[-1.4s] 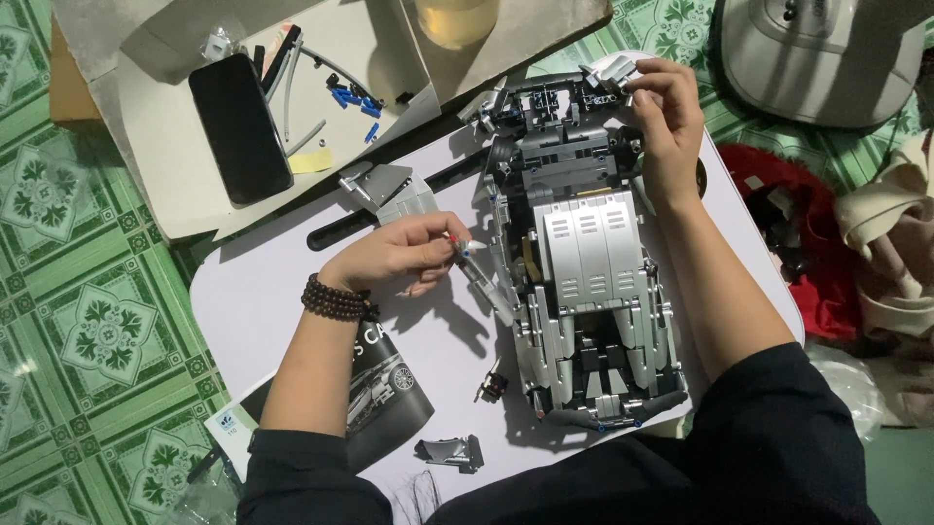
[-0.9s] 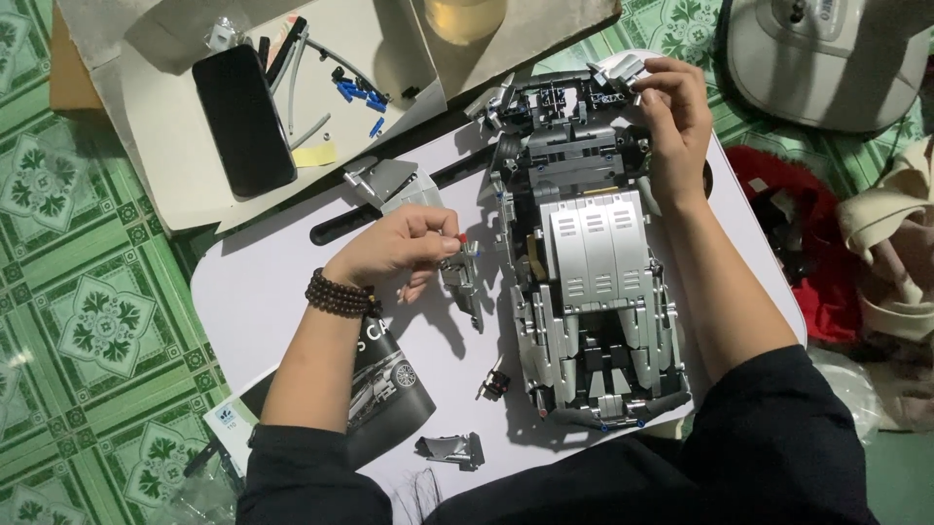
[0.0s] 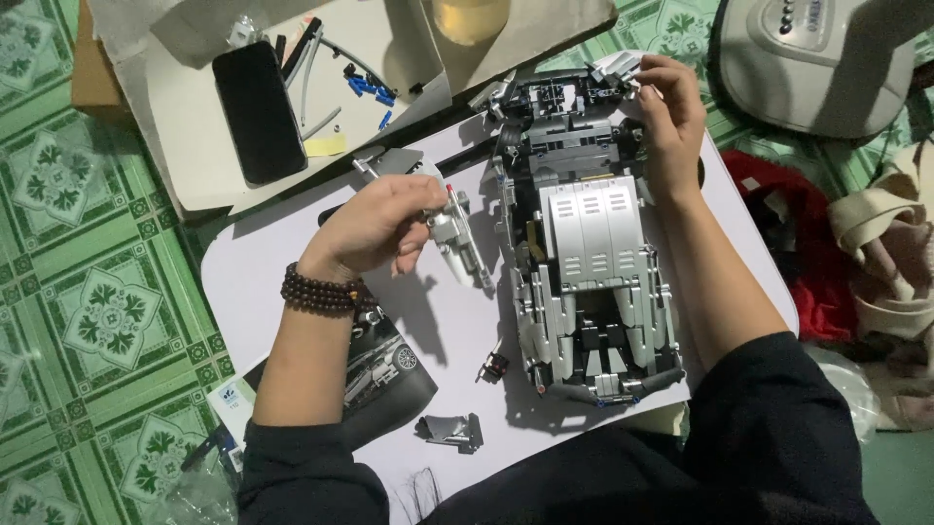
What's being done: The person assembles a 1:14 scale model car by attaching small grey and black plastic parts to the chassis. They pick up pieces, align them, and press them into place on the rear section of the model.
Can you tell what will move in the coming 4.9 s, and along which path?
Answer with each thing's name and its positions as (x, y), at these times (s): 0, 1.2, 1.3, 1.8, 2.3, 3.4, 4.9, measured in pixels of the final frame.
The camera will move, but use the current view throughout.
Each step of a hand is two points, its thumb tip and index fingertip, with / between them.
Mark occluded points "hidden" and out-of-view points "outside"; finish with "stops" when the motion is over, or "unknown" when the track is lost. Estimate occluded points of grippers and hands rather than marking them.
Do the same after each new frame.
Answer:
silver door assembly with red and blue pins: (460, 238) (593, 428) (576, 446) (559, 433) (557, 389) (558, 421) (608, 455)
left hand: (441, 195)/(436, 214) (519, 486)/(564, 393) (592, 516)/(588, 410) (593, 468)/(570, 467) (577, 411)/(557, 421) (587, 418)/(581, 401) (605, 427)/(612, 415)
right hand: (642, 97)/(637, 80) (641, 406)/(641, 386) (636, 425)/(629, 406) (654, 441)/(655, 408) (658, 432)/(663, 392) (643, 415)/(638, 399) (650, 463)/(654, 426)

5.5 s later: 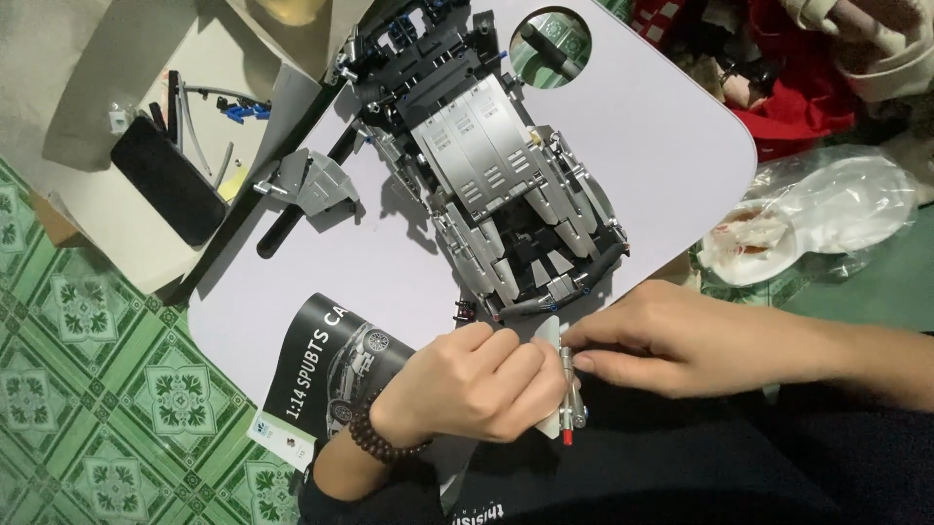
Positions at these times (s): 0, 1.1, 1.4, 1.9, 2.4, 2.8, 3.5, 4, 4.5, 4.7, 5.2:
silver door assembly with red and blue pins: (560, 382) (519, 355) (507, 360) (510, 357) (512, 326) (506, 319) (498, 334) (506, 318) (510, 320) (507, 316) (486, 315)
left hand: (557, 357)/(546, 352) (546, 363)/(530, 325) (542, 369)/(538, 330) (542, 379)/(534, 365) (527, 345)/(525, 351) (506, 337)/(525, 335) (486, 375)/(523, 342) (518, 341)/(538, 328) (534, 332)/(548, 344) (531, 331)/(545, 341) (476, 310)/(527, 325)
right hand: (595, 367)/(584, 371) (581, 356)/(574, 326) (564, 347)/(550, 329) (565, 357)/(562, 349) (550, 355)/(548, 333) (537, 356)/(541, 330) (545, 355)/(540, 351) (543, 339)/(540, 336) (532, 332)/(549, 345) (527, 337)/(536, 341) (527, 341)/(530, 327)

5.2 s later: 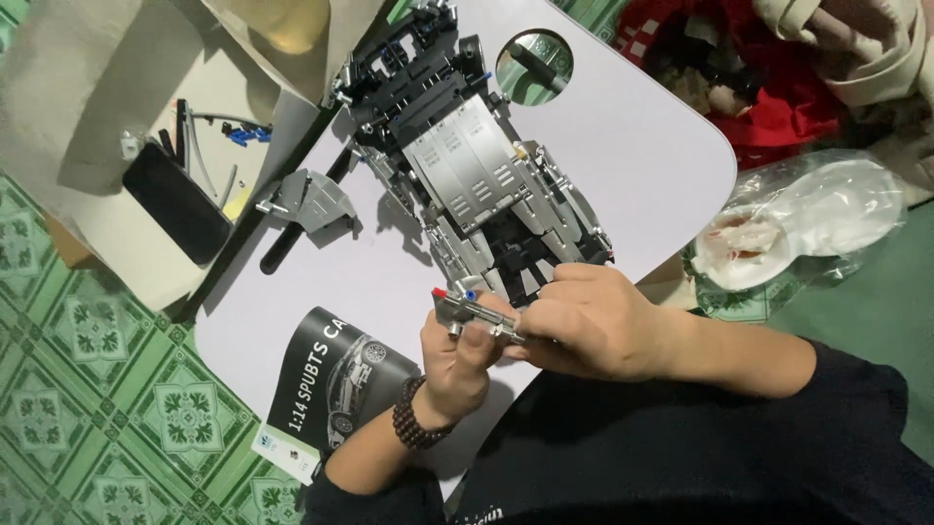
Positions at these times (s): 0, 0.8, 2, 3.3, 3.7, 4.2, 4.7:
silver door assembly with red and blue pins: (476, 315) (499, 334) (511, 362) (508, 367) (505, 376) (512, 400) (513, 380)
left hand: (466, 310)/(516, 325) (500, 347)/(489, 291) (493, 350)/(490, 328) (480, 366)/(482, 370) (512, 407)/(492, 383) (502, 424)/(488, 406) (501, 398)/(484, 378)
right hand: (515, 338)/(517, 324) (537, 329)/(519, 325) (545, 347)/(523, 330) (546, 368)/(588, 376) (549, 389)/(580, 380) (555, 392)/(566, 391) (544, 384)/(525, 349)

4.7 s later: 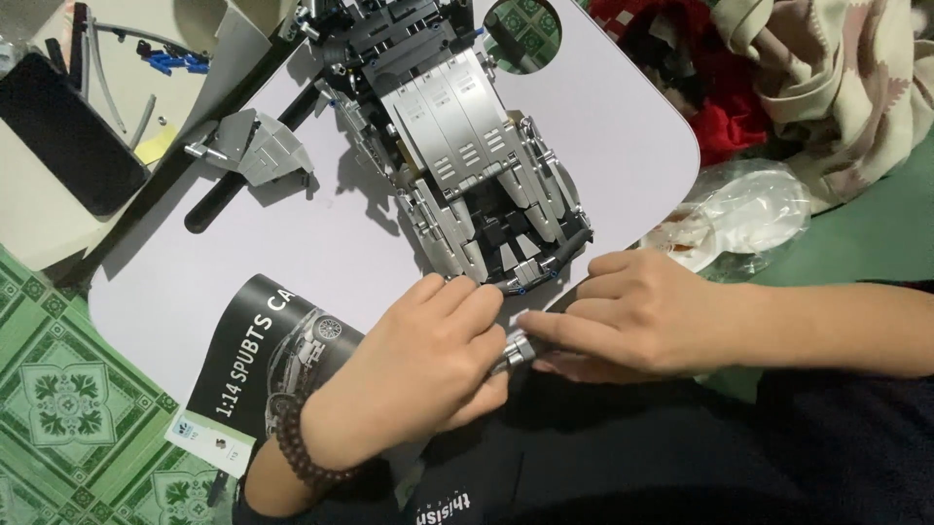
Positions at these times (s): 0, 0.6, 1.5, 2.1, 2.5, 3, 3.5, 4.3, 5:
silver door assembly with red and blue pins: (515, 350) (544, 386) (542, 356) (538, 383) (551, 396) (538, 390) (540, 395) (528, 372) (517, 354)
left hand: (501, 369)/(483, 347) (507, 350)/(504, 353) (506, 339)/(513, 319) (519, 359)/(499, 361) (522, 397)/(506, 372) (531, 408)/(510, 373) (534, 413)/(512, 382) (524, 406)/(499, 382) (503, 377)/(477, 345)
right hand: (546, 354)/(530, 316) (547, 395)/(546, 373) (568, 371)/(548, 370) (552, 380)/(546, 368) (566, 395)/(566, 373) (565, 423)/(552, 379) (569, 423)/(567, 384) (576, 394)/(560, 384) (615, 282)/(595, 282)

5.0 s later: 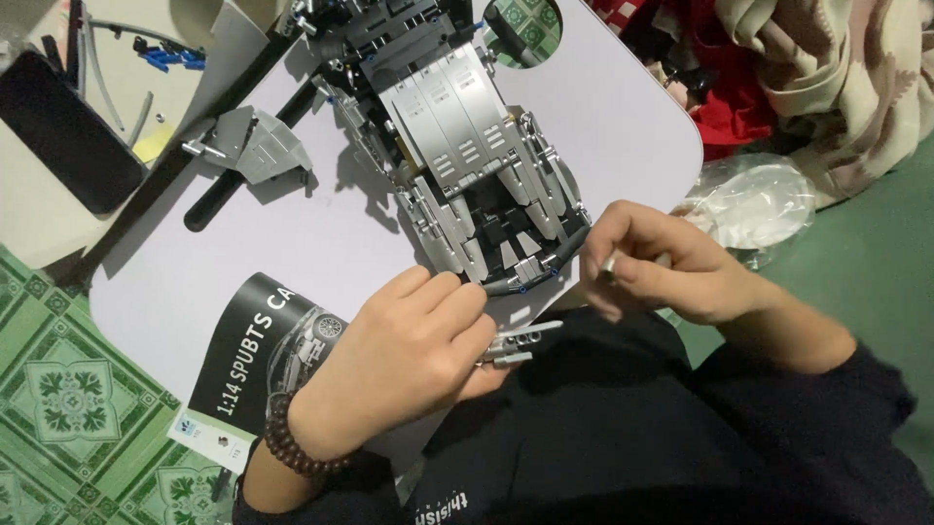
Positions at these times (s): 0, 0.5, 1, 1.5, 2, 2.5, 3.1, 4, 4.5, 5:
silver door assembly with red and blue pins: (514, 346) (387, 304) (429, 311) (460, 366) (457, 340) (451, 326) (394, 304) (476, 257) (510, 200) (518, 199)
small silver curved piece: (607, 268) (575, 294) (548, 314) (525, 332) (540, 348) (534, 348) (476, 345) (534, 314) (560, 277) (566, 277)
tiny grey connector piece: hidden hidden hidden hidden (384, 277) (384, 255) hidden hidden hidden hidden
left hand: (499, 368)/(472, 337) (400, 321)/(365, 321) (414, 342)/(388, 326) (428, 387)/(419, 360) (449, 354)/(451, 303) (444, 348)/(447, 291) (348, 289)/(367, 243) (324, 225)/(360, 166) (339, 218)/(335, 207) (478, 249)/(487, 218)
right hand: (613, 273)/(593, 272) (576, 326)/(554, 345) (515, 304)/(497, 324) (495, 352)/(479, 380) (493, 341)/(489, 353) (485, 340)/(478, 347) (430, 327)/(415, 336) (494, 283)/(488, 295) (527, 238)/(501, 235) (532, 227)/(493, 229)

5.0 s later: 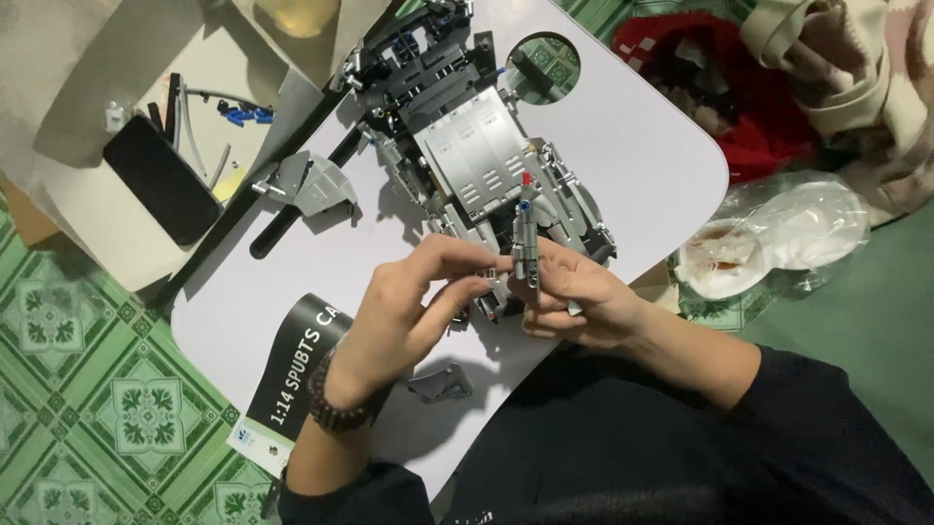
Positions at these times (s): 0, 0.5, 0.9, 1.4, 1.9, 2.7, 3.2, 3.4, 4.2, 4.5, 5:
silver door assembly with red and blue pins: (527, 236) (530, 233) (520, 238) (515, 244) (521, 245) (563, 255) (553, 261) (540, 269) (534, 268) (531, 259) (526, 256)
small silver curved piece: (574, 308) (572, 307) (570, 314) (572, 314) (572, 316) (534, 315) (506, 314) (504, 312) (498, 298) (496, 293) (513, 297)
tiny grey connector piece: hidden (372, 262) (461, 278) hidden hidden (411, 295) (411, 295) (411, 295) hidden hidden hidden
left hand: (486, 282)/(493, 255) (375, 280)/(353, 250) (452, 298)/(452, 273) (443, 287)/(459, 256) (410, 296)/(400, 292) (553, 325)/(549, 306) (515, 325)/(514, 309) (528, 332)/(527, 317) (526, 318)/(529, 306) (494, 317)/(482, 257) (511, 315)/(490, 265)
right hand: (541, 262)/(505, 264) (544, 264)/(515, 263) (537, 274)/(514, 273) (533, 274)/(502, 273) (536, 270)/(521, 279) (573, 279)/(551, 251) (571, 287)/(553, 298) (558, 293)/(530, 301) (551, 285)/(533, 306) (556, 284)/(545, 293) (551, 284)/(530, 291)

